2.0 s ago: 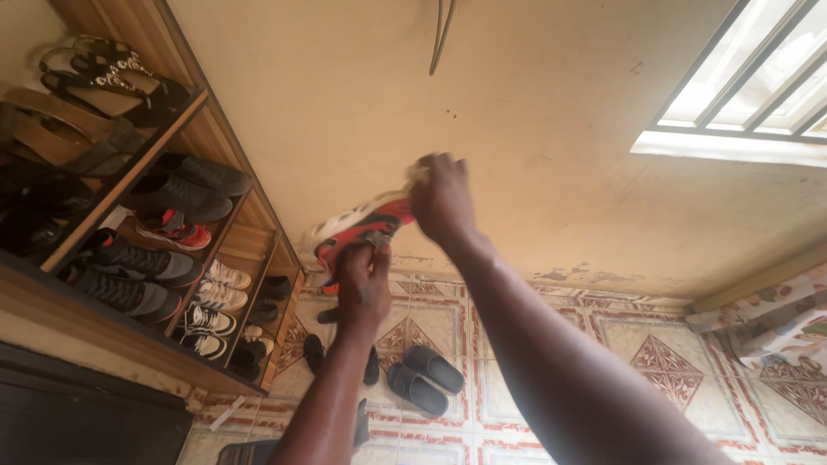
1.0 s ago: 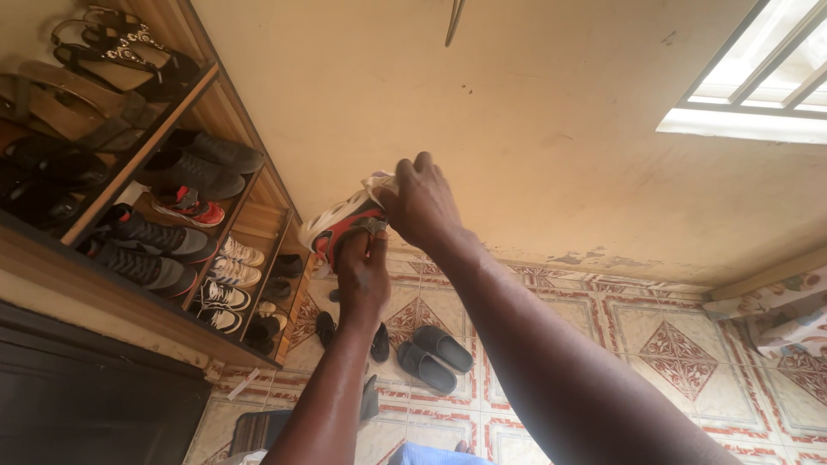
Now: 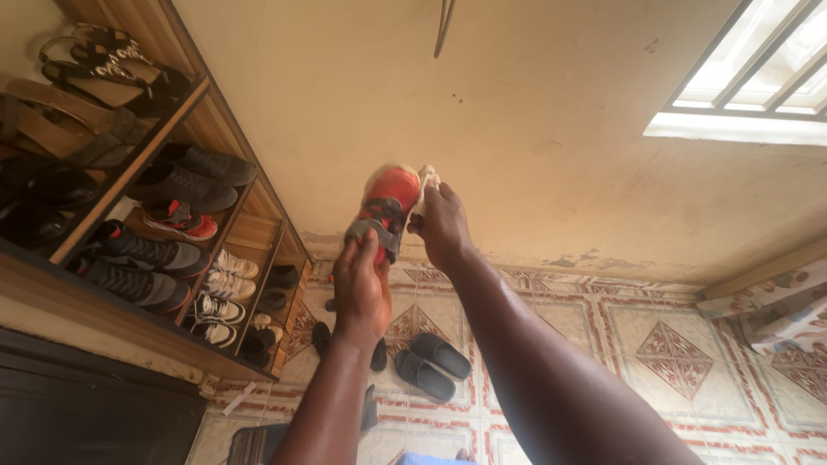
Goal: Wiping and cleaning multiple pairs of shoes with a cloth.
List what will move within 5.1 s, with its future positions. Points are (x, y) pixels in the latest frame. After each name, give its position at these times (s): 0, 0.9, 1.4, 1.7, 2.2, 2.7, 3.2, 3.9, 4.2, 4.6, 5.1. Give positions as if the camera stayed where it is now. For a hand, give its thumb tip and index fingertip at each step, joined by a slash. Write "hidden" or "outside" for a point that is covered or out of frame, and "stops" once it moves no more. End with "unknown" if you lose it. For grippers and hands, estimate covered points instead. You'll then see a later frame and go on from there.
red and black sneaker with cream sole: (384, 213) (360, 212) (351, 220) (323, 216) (343, 208) (370, 230) (338, 216) (344, 226) (340, 232) (339, 231) (341, 246)
small white cloth: (428, 181) (391, 199) (370, 207) (373, 258) (386, 257) (390, 201) (399, 265) (394, 257) (391, 242) (381, 217) (373, 250)
left hand: (367, 232)/(373, 219) (328, 224)/(349, 208) (328, 229)/(345, 216) (303, 231)/(311, 215) (321, 224)/(329, 208) (373, 245)/(372, 235) (317, 228)/(321, 214) (373, 235)/(376, 231) (372, 240)/(369, 237) (371, 240)/(378, 237) (335, 250)/(339, 246)
right hand: (432, 180)/(416, 192) (395, 198)/(398, 190) (380, 219)/(377, 199) (373, 262)/(373, 252) (389, 258)/(387, 249) (392, 199)/(397, 195) (394, 269)/(396, 271) (395, 272)/(383, 250) (386, 240)/(387, 250) (380, 216)/(379, 205) (370, 257)/(379, 247)

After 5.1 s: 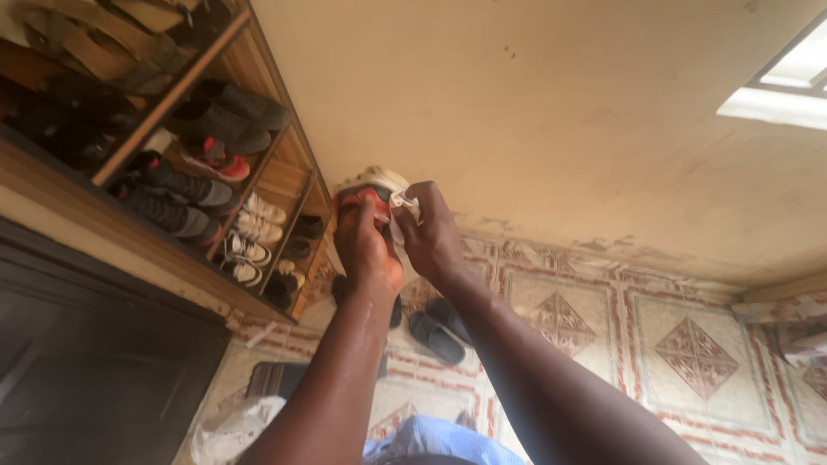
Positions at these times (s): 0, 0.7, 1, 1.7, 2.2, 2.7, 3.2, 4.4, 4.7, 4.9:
red and black sneaker with cream sole: (371, 194) (354, 214) (373, 228) (473, 187) (414, 188) (340, 195) (255, 165) (254, 177) (265, 164) (255, 158)
small white cloth: (403, 203) (383, 188) (404, 207) (486, 233) (454, 209) (369, 190) (318, 202) (311, 192) (351, 184) (350, 216)
left hand: (364, 198)/(368, 193) (375, 207)/(382, 218) (381, 224)/(384, 221) (461, 189)/(464, 185) (421, 189)/(427, 197) (359, 207)/(354, 185) (252, 169)/(266, 172) (265, 172)/(272, 179) (283, 166)/(279, 177) (271, 159)/(268, 178)
right hand: (400, 210)/(411, 200) (375, 189)/(380, 178) (402, 211)/(411, 199) (484, 225)/(488, 217) (454, 200)/(461, 202) (371, 189)/(375, 179) (326, 197)/(330, 188) (314, 189)/(319, 183) (352, 175)/(357, 171) (343, 171)/(345, 162)

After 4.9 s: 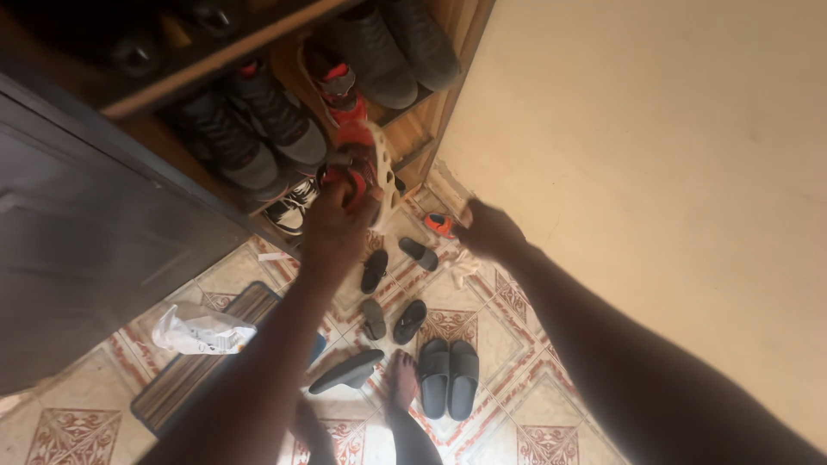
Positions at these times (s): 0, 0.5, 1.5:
red and black sneaker with cream sole: (362, 171) (330, 145) (275, 121)
red and black sneaker with cream sole: (336, 88) (348, 72) (338, 71)
left hand: (378, 192)/(359, 202) (330, 177)/(320, 161) (268, 157)/(260, 147)
right hand: (455, 233)/(467, 221) (379, 108)/(372, 106) (317, 84)/(313, 50)

